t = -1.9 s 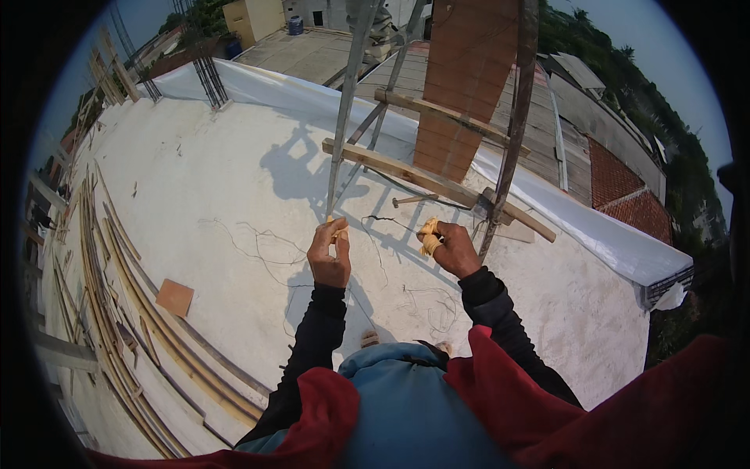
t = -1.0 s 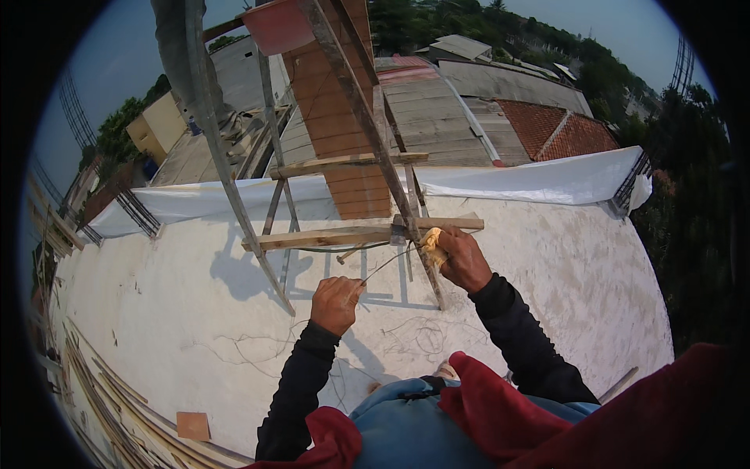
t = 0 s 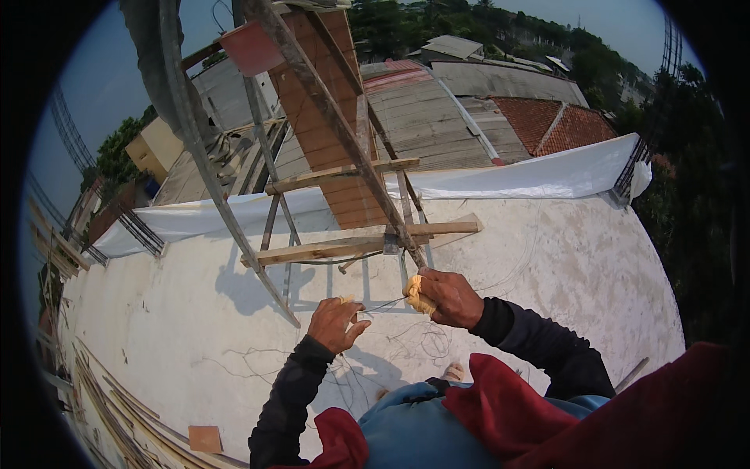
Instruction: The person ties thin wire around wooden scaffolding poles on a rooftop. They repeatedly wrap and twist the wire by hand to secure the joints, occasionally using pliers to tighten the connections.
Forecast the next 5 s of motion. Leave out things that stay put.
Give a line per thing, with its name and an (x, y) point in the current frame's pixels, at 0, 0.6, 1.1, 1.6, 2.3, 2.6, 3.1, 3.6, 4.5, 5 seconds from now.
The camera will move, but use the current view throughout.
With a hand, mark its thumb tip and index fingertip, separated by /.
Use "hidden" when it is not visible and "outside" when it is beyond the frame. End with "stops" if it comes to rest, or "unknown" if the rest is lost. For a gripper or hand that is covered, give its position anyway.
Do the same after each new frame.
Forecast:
long thin crooked tie wire: (384, 305) (393, 288) (392, 303) (385, 297) (405, 321) (424, 320) (404, 308) (419, 307) (407, 282) (413, 290)
left hand: (361, 318)/(361, 311) (367, 309)/(369, 298) (360, 327)/(365, 316) (349, 318)/(359, 307) (366, 339)/(367, 332) (382, 313)/(384, 309) (371, 296)/(373, 291) (383, 320)/(387, 315) (392, 298)/(392, 295) (391, 322)/(397, 314)
right hand: (423, 304)/(416, 289) (441, 285)/(437, 275) (435, 292)/(425, 280) (422, 277)/(415, 269) (473, 319)/(469, 317) (462, 320)/(459, 310) (436, 307)/(433, 295) (451, 305)/(452, 292) (436, 292)/(434, 278) (445, 280)/(443, 269)

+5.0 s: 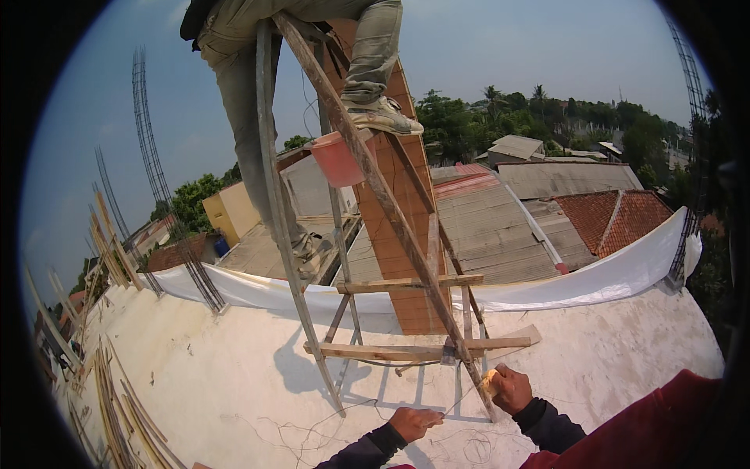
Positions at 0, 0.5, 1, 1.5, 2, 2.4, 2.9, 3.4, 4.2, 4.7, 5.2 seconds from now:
long thin crooked tie wire: (462, 397) (439, 393) (447, 381) (470, 385) (446, 392) (447, 396) (458, 407) (430, 417) (232, 383) (304, 428) (370, 453)
left hand: (435, 424)/(443, 417) (407, 405)/(408, 398) (430, 388)/(428, 384) (439, 404)/(441, 401) (406, 395)/(408, 392) (433, 413)/(430, 402) (430, 428)/(421, 423) (401, 436)/(400, 429) (195, 386)/(196, 384) (260, 449)/(256, 437) outside
right hand: (492, 391)/(491, 380) (486, 400)/(482, 389) (483, 390)/(477, 377) (492, 380)/(489, 370) (482, 394)/(475, 387) (477, 393)/(468, 386) (488, 389)/(481, 380) (479, 399)/(476, 395) (439, 452)/(436, 444) outside outside

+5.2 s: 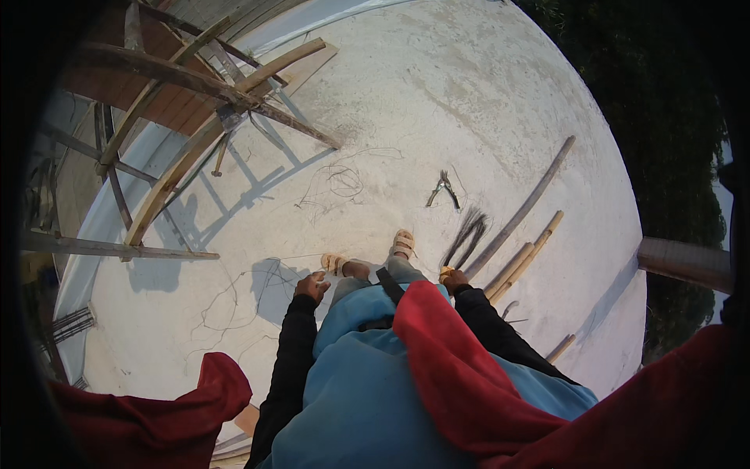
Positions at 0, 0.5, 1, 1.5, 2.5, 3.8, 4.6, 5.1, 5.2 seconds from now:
long thin crooked tie wire: (260, 276) (274, 268) (275, 251) (235, 309) stops
thin looped tie wire: (346, 179) (346, 179) (346, 179) (346, 179) (332, 180) (383, 78) outside outside outside
left hand: (328, 285)/(321, 273) (333, 248)/(327, 240) (376, 261)/(371, 251) (377, 262)/(369, 246) (382, 267)/(373, 254) (338, 205)/(316, 193) (390, 119)/(379, 103) (345, 83)/(346, 84) (363, 79)/(358, 80)
right hand: (442, 279)/(443, 282) (447, 278)/(445, 280) (469, 238)/(470, 242) (376, 186)/(376, 184) (364, 197)/(365, 192) (444, 67)/(430, 71) (587, 38)/(563, 23) (576, 42)/(561, 34) (560, 45)/(545, 37)

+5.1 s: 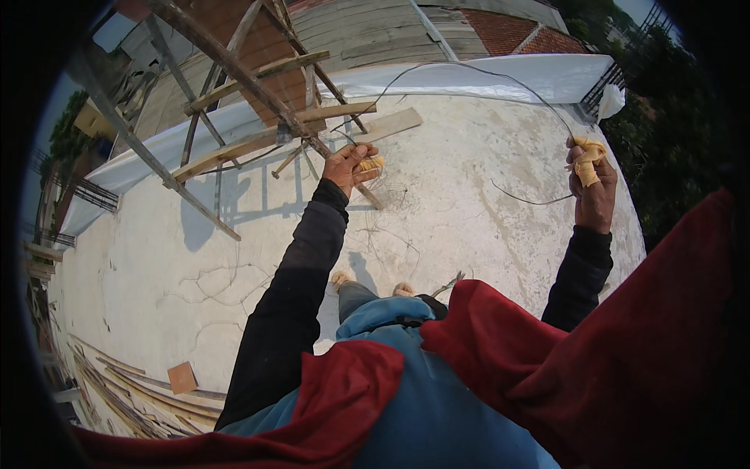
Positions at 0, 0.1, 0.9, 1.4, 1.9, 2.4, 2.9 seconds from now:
thin looped tie wire: (475, 67) (486, 62) (438, 72) (437, 81) (451, 104) (452, 92) (384, 131)
left hand: (363, 146)/(369, 148) (377, 148)/(379, 148) (353, 121)/(358, 123) (318, 107)/(323, 109) (351, 115)/(361, 120) (354, 110)/(364, 115) (342, 112)/(350, 117)
right hand: (580, 150)/(570, 143) (562, 153)/(553, 145) (437, 181)/(436, 144) (462, 181)/(450, 174) (498, 154)/(498, 148) (400, 178)/(394, 149) (409, 182)/(398, 183)

